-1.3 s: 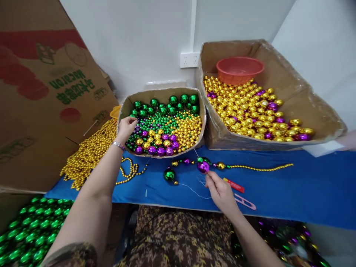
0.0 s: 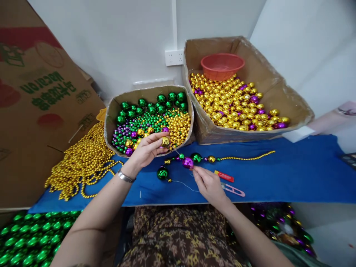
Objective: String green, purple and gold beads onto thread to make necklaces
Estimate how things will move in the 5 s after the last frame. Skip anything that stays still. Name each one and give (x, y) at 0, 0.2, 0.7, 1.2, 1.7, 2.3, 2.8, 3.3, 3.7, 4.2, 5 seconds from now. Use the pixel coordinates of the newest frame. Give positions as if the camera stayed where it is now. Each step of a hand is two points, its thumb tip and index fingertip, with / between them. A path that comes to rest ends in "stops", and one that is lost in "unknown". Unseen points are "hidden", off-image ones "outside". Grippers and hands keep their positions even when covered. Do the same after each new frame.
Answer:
long beading needle with thread: (177, 152) (177, 153) (178, 157) (185, 164) (193, 171) (180, 158) (170, 149) (169, 151) (163, 153) (167, 153) (189, 156)
large purple bead: (188, 162) (188, 163) (187, 165) (188, 167) (187, 167) (187, 168) (188, 169) (187, 169) (186, 170) (189, 170) (187, 165)
gold bead: (165, 142) (166, 145) (172, 153) (171, 155) (169, 156) (170, 157) (178, 156) (176, 157) (171, 159) (174, 159) (186, 173)
small green bead: (182, 156) (182, 157) (181, 159) (181, 162) (180, 162) (180, 163) (183, 163) (182, 164) (179, 165) (182, 165) hidden
small purple bead: hidden hidden hidden hidden hidden hidden hidden hidden (152, 145) (160, 150) hidden
left hand: (164, 140)/(168, 134) (166, 143)/(168, 136) (174, 157)/(173, 147) (174, 159)/(172, 148) (173, 158)/(171, 150) (174, 161)/(172, 151) (156, 145)/(159, 139) (131, 129)/(129, 129) (150, 143)/(153, 140) (159, 148)/(161, 146) (187, 149)/(187, 149)
right hand: (195, 172)/(189, 169) (195, 172)/(190, 170) (195, 172)/(192, 171) (196, 172)/(192, 172) (195, 173)/(191, 172) (195, 175)/(191, 172) (190, 171)/(187, 165) (191, 172)/(189, 165) (191, 173)/(188, 166) (195, 174)/(192, 165) (192, 165)/(187, 165)

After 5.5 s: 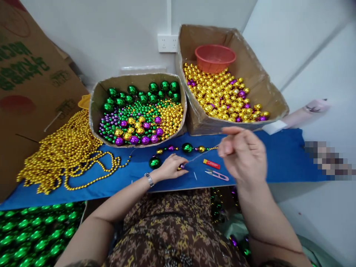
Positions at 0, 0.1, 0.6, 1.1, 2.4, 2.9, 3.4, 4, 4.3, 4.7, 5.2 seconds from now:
long beading needle with thread: (289, 83) (316, 99) (238, 129) (190, 135) (170, 159) (166, 163) (173, 169) (173, 150) (174, 148) (176, 146) (170, 148)
gold bead: (180, 168) (175, 169) (168, 167) (160, 165) stops
large green bead: hidden hidden hidden (146, 96) (146, 146) (150, 149) (161, 160) (182, 162) (183, 160) (185, 157) (180, 160)
left hand: (188, 172)/(189, 165) (181, 173)/(180, 166) (163, 157)/(165, 149) (154, 97)/(148, 92) (138, 142)/(143, 136) (149, 150)/(147, 139) (168, 168)/(154, 145) (164, 129)/(167, 131) (165, 126)/(168, 130) (167, 128)/(169, 127) (164, 139)/(167, 137)
right hand: (233, 134)/(219, 131) (271, 126)/(260, 123) (227, 144)/(223, 136) (196, 154)/(190, 147) (184, 179)/(177, 172) (182, 180)/(174, 174) (180, 178)/(173, 175) (189, 172)/(185, 175) (189, 170)/(186, 174) (190, 168)/(187, 172) (188, 171)/(184, 172)

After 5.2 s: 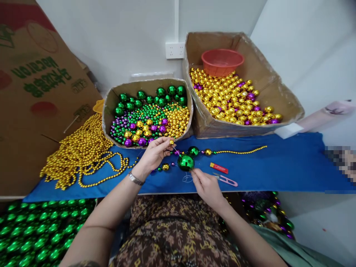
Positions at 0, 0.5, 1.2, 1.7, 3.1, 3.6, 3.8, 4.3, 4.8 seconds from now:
long beading needle with thread: (176, 150) (180, 161) (187, 143) (178, 153) (194, 138) (259, 128) (226, 134) (200, 138) (178, 148)
gold bead: (166, 167) (166, 167) (166, 167) (166, 167) (166, 167) (150, 171) stops
large green bead: (186, 162) (187, 171) (193, 168) hidden hidden hidden (168, 168) (164, 172) (164, 172)
small gold bead: (172, 142) (183, 165) hidden hidden hidden (174, 172) (175, 171) (177, 168) (177, 168)
large purple bead: hidden hidden hidden (165, 134) (197, 150) (255, 142) (225, 148) (204, 153) (187, 160)
left hand: (171, 141)/(173, 139) (180, 158)/(180, 159) (166, 131)/(164, 126) (162, 129)/(164, 127) (195, 186)/(194, 168) (176, 174)/(174, 167) (178, 167)/(176, 158) (161, 130)/(164, 129) (169, 135)/(171, 133)
right hand: (194, 173)/(190, 174) (195, 173)/(194, 171) (194, 158)/(187, 152) (188, 169)/(182, 163) (197, 160)/(188, 157) (243, 153)/(234, 146) (220, 158)/(212, 156) (202, 162)/(199, 167) (192, 168)/(187, 169)

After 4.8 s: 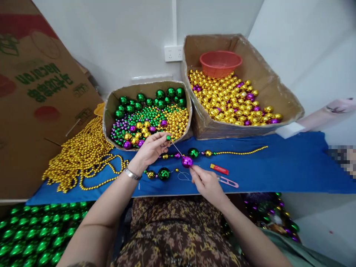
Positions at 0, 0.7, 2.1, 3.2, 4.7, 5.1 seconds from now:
long beading needle with thread: (177, 150) (178, 152) (185, 144) (174, 144) hidden (176, 138)
large purple bead: (187, 162) (186, 162) (193, 156) (185, 157) (182, 161) (188, 157)
small green bead: (169, 138) (171, 143) (188, 149) (180, 150) (177, 155) (185, 152)
gold bead: hidden hidden hidden (165, 134) (171, 149) (181, 145)
left hand: (168, 137)/(170, 135) (174, 145)/(173, 140) (132, 112)/(131, 111) (166, 137)/(168, 126) (175, 156)/(174, 143) (150, 116)/(152, 115)
right hand: (192, 170)/(187, 171) (191, 170)/(187, 171) (195, 163)/(193, 165) (190, 164)/(185, 164) (187, 166)/(183, 167) (191, 162)/(187, 163)

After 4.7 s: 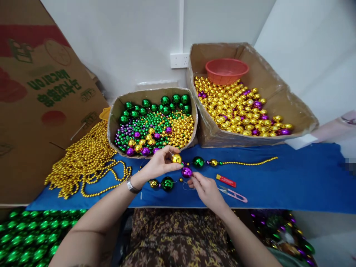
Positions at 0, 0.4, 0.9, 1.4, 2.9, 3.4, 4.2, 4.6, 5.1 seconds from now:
long beading needle with thread: hidden (181, 147) (180, 146) (172, 148) hidden hidden (193, 159) (249, 134) (284, 150)
large green bead: (167, 184) (167, 184) (167, 184) (167, 184) (167, 184) (167, 184) (167, 184) (168, 184) (141, 179)
large purple bead: (187, 172) (194, 169) (194, 168) (190, 170) (189, 171) (195, 184) (189, 192) (191, 189) (178, 185)
small green bead: (182, 165) (190, 163) (191, 161) (184, 161) (183, 164) (191, 178) hidden hidden (165, 181)
gold bead: (176, 159) (186, 155) (186, 154) (178, 154) (177, 159) (187, 173) (196, 189) (197, 188) (171, 181)
small purple bead: hidden hidden hidden (166, 140) (169, 150) (183, 168) (181, 178) (179, 181) (179, 181)
left hand: (181, 167)/(179, 153) (155, 123)/(157, 122) (157, 124)/(157, 122) (164, 139)/(164, 138) (167, 148)/(172, 146) (182, 166)/(182, 166) (187, 154)/(190, 149) (200, 195)/(197, 183) (166, 183)/(163, 181)
right hand: (193, 177)/(188, 178) (197, 174)/(193, 174) (198, 174)/(194, 174) (196, 177)/(193, 178) (197, 178)/(193, 175) (197, 186)/(194, 171) (201, 172)/(194, 171) (236, 170)/(228, 157) (268, 168)/(263, 166)

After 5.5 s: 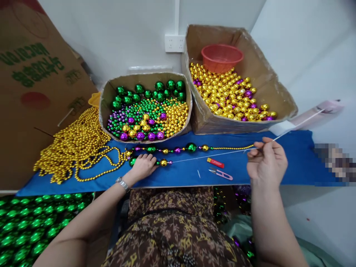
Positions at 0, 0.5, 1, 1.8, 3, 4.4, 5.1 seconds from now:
long beading needle with thread: (298, 125) (219, 132) (212, 135) (194, 136) (183, 143) (182, 138) (180, 136)
large purple bead: (164, 165) (153, 163) stops
large green bead: hidden hidden hidden hidden (176, 124) (188, 148) (187, 147)
left hand: (158, 166)/(153, 163) (169, 121)/(167, 121) unknown
right hand: (267, 139)/(263, 140) (215, 151)/(211, 150) (211, 153)/(206, 152) (200, 150)/(195, 150) (191, 155)/(187, 156) (195, 156)/(192, 158) (195, 156)/(191, 157)

